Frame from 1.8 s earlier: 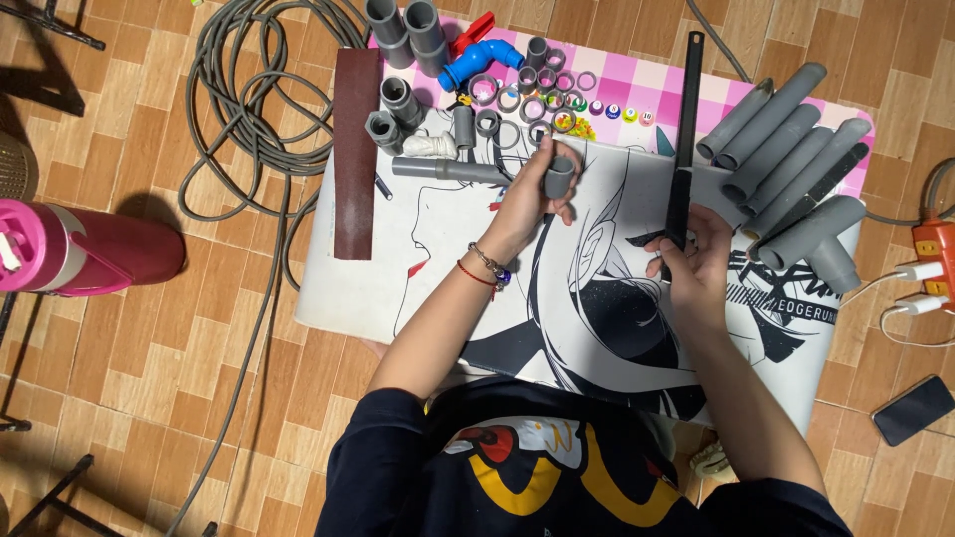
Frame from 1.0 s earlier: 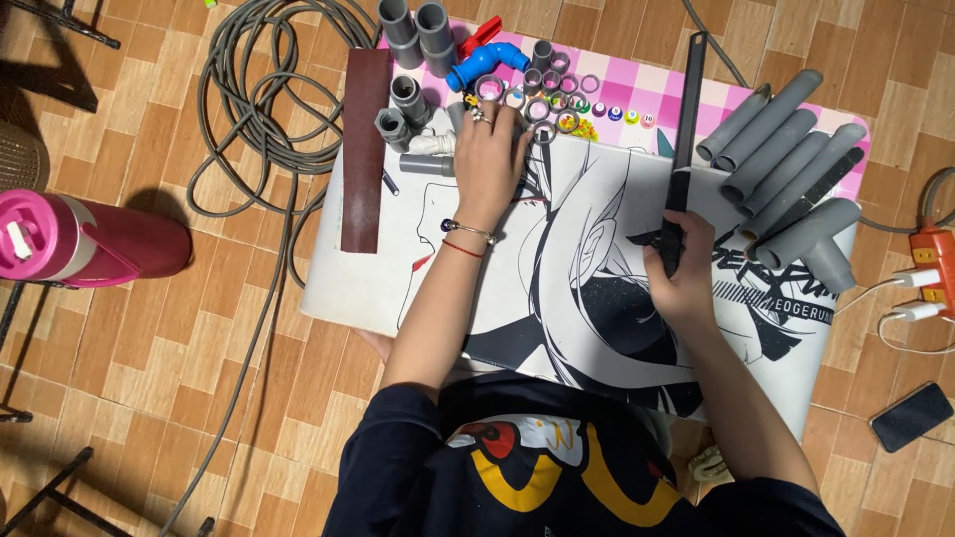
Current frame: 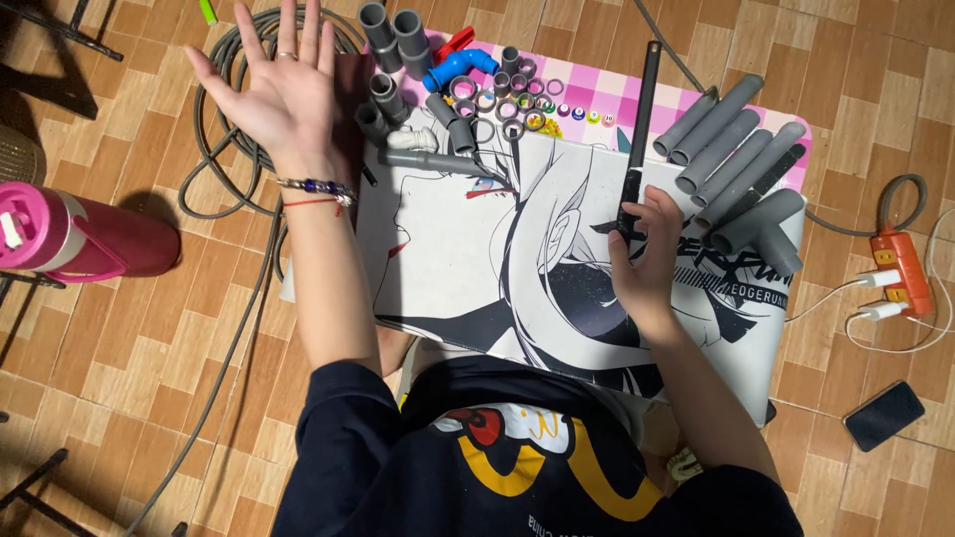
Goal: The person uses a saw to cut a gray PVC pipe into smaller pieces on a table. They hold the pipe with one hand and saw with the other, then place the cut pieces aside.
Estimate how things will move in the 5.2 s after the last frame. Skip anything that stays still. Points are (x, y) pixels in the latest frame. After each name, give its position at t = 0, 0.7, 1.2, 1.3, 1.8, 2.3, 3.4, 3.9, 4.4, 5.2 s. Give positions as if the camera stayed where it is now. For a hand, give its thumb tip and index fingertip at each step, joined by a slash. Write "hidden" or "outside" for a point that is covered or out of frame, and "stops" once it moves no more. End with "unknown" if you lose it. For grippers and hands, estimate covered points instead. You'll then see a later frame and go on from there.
long gray PVC pipe: hidden hidden hidden hidden hidden hidden (668, 169) (638, 179) (626, 193) (629, 192)
left hand: (197, 67)/outside (293, 58)/(361, 2) (217, 67)/(278, 1) (217, 79)/(276, 16) (571, 252)/(571, 196) (582, 278)/(570, 225) (576, 245)/(608, 210) (602, 258)/(598, 213) (598, 221)/(607, 165) (565, 183)/(551, 122)
right hand: (613, 237)/(623, 208) (607, 241)/(617, 211) (615, 241)/(625, 213) (616, 240)/(625, 212) (618, 223)/(625, 204) (640, 213)/(645, 196) (676, 187)/(674, 165) (619, 201)/(623, 185) (614, 201)/(628, 185) (612, 210)/(619, 185)

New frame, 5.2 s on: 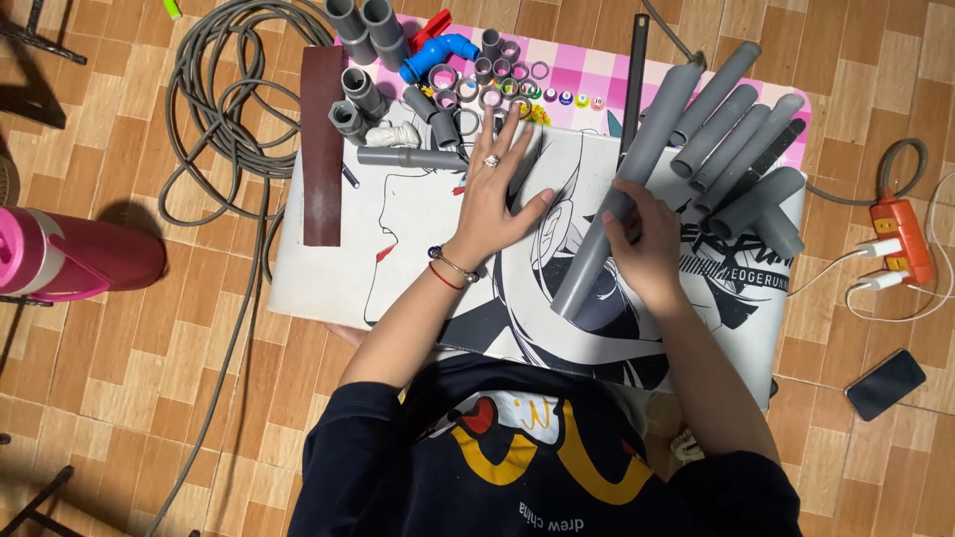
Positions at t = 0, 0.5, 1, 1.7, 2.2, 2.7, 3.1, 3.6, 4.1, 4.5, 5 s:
long gray PVC pipe: (624, 194) (628, 189) (623, 196) (621, 200) (613, 204) (607, 206) (606, 204) (609, 196) (608, 191) (618, 192) (596, 201)
gray PVC reducer fitting: (351, 28) (351, 28) (351, 28) (351, 28) (351, 28) (338, 73) (348, 32) (340, 55) stops
left hand: (554, 190)/(535, 126) (426, 133)/(482, 107) (412, 131)/(493, 112) (456, 131)/(496, 132) (318, 96)/(305, 78) (327, 93)/(311, 76) (360, 37)/(340, 3) (537, 260)/(543, 226) (483, 248)/(533, 237) (552, 287)/(587, 274) (621, 327)/(632, 285)
right hand: (606, 214)/(612, 187) (609, 219)/(616, 187) (607, 220)/(614, 188) (603, 221)/(609, 191) (602, 230)/(601, 198) (596, 229)/(597, 198) (595, 228)/(597, 194) (596, 220)/(602, 185) (602, 214)/(605, 178) (609, 210)/(613, 178) (787, 289)/(820, 252)

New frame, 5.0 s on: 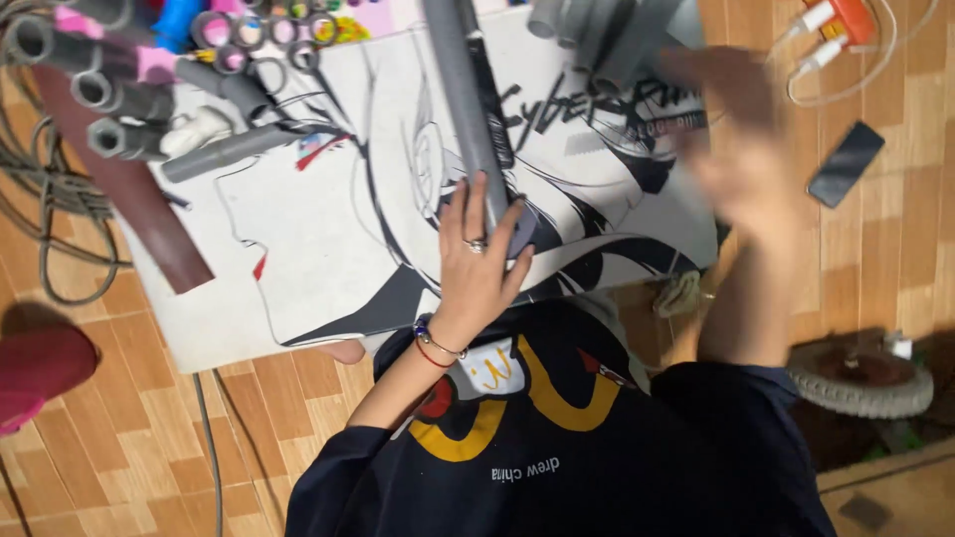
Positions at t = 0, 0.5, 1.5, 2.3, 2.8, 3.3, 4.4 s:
long gray PVC pipe: (466, 104) (458, 107) (458, 107) (452, 107) (457, 76) (501, 38) (443, 91)
gray PVC ring piece: hidden hidden (888, 114) (369, 156) (376, 161) (359, 152) (339, 152)
left hand: (530, 245)/(521, 198) (487, 226)/(443, 173) (28, 383)/outside (386, 199)/(364, 148) (370, 184)/(363, 127) (373, 172)/(361, 128) (311, 146)/(341, 105)
right hand: (683, 139)/(706, 81) (658, 279)/(671, 288) (888, 146)/(880, 123) (449, 193)/(510, 211) (485, 119)/(487, 156) (474, 149)/(466, 101) (463, 155)/(455, 122)

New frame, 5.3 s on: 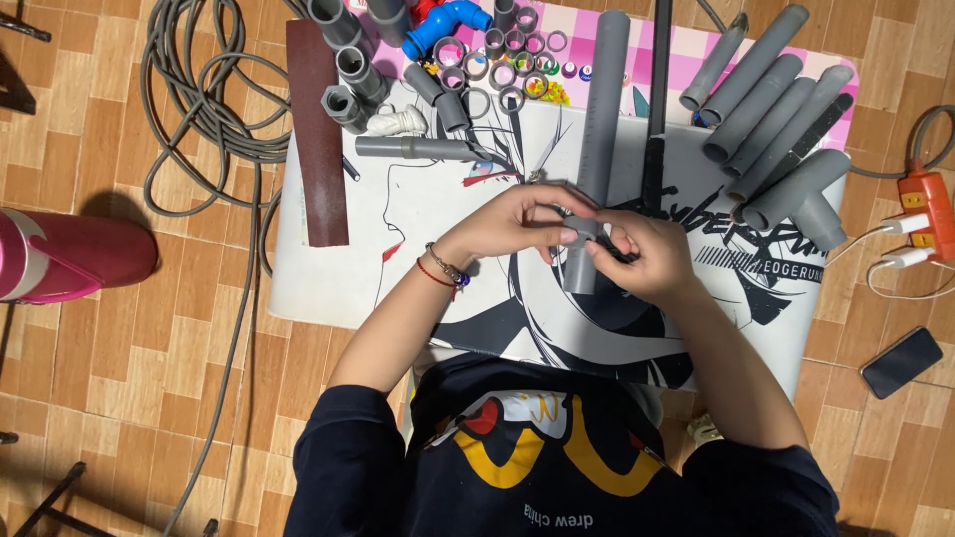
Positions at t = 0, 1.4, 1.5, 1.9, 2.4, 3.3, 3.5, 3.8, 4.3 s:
gray PVC ring piece: (580, 228) (591, 223) (594, 226) (590, 224) (578, 201) (535, 179) (535, 190) hidden hidden
left hand: (569, 235)/(586, 214) (582, 241)/(590, 217) (582, 244)/(586, 221) (583, 244)/(570, 229) (585, 225)/(559, 216) (553, 177)/(552, 163) (540, 173)/(548, 144) (571, 172)/(553, 181) (534, 46)/(651, 20)
right hand: (591, 242)/(594, 215) (610, 225)/(614, 221) (613, 225)/(612, 217) (611, 218)/(607, 212) (602, 225)/(600, 229) (657, 204)/(620, 196) (668, 185)/(669, 173) (657, 157)/(666, 156) (712, 86)/(748, 24)

